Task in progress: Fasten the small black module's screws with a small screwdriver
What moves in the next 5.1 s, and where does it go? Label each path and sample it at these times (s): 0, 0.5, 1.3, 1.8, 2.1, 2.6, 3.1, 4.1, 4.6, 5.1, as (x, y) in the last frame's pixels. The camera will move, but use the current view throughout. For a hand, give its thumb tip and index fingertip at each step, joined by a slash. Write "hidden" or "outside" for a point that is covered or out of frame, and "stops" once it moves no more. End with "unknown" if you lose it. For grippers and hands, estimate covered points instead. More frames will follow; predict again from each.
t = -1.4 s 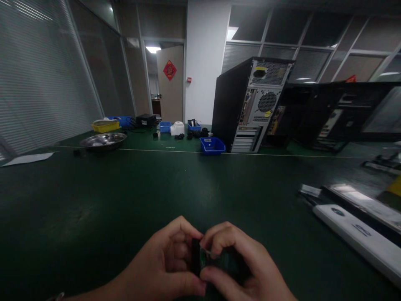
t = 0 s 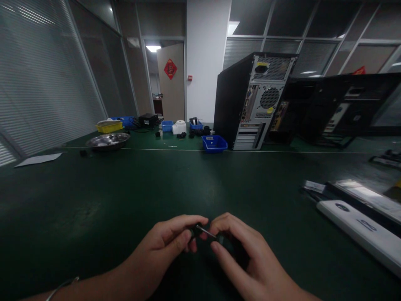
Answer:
small green-handled screwdriver: (221, 240) (222, 240) (218, 242) (219, 243) (220, 243) (220, 243) (219, 245) (217, 247) (218, 242) (219, 243)
left hand: (198, 230)/(209, 223) (199, 237)/(209, 222) (200, 240)/(207, 230) (198, 242)/(207, 232) (199, 242)/(207, 233) (199, 243)/(206, 234) (201, 248)/(208, 240) (198, 235)/(203, 217) (196, 236)/(205, 221) (198, 240)/(205, 231)
right hand: (215, 245)/(209, 245) (216, 245)/(207, 247) (215, 244)/(207, 251) (214, 245)/(206, 251) (214, 246)/(208, 252) (213, 246)/(208, 254) (214, 247)/(207, 254) (213, 253)/(197, 240) stops

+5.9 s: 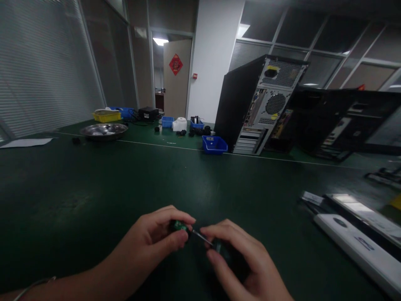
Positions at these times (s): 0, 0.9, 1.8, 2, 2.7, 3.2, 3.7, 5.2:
small black module with green circuit board: (180, 227) (187, 263) (187, 260) (187, 259) (191, 256) stops
small green-handled screwdriver: (217, 247) (208, 278) (210, 275) (210, 273) (213, 266) (212, 266) (213, 267) (211, 284)
left hand: (190, 238)/(196, 230) (203, 300)/(203, 258) (204, 291)/(206, 260) (205, 292)/(206, 257) outside/(208, 248) outside/(208, 259) outside/(206, 260) (201, 280)/(208, 258)
right hand: (211, 255)/(198, 242) (196, 292)/(183, 265) (196, 286)/(191, 270) (197, 286)/(191, 267) (203, 276)/(195, 260) (203, 276)/(194, 260) (202, 277)/(195, 262) (193, 288)/(187, 268)

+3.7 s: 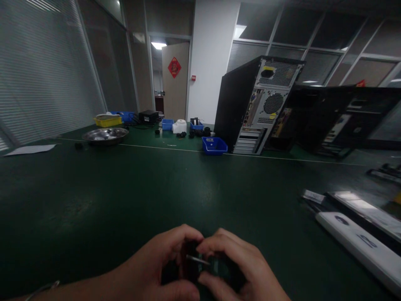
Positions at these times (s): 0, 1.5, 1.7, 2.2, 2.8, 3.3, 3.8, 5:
small black module with green circuit board: (193, 255) (191, 253) (188, 244) (179, 234) (176, 227) (181, 230) (184, 237) (184, 246)
small green-handled screwdriver: (214, 266) (213, 282) (213, 275) (216, 269) (216, 266) (217, 251) hidden (218, 256)
left hand: outside/(207, 259) (203, 279)/(209, 257) (198, 255)/(205, 246) (185, 221)/(197, 224) (182, 213)/(192, 222) (194, 241)/(197, 219) (192, 248)/(198, 239) (197, 262)/(203, 248)
right hand: (204, 276)/(196, 261) (195, 286)/(189, 267) (197, 283)/(190, 264) (204, 273)/(192, 261) (205, 272)/(194, 262) (209, 258)/(199, 254) unknown

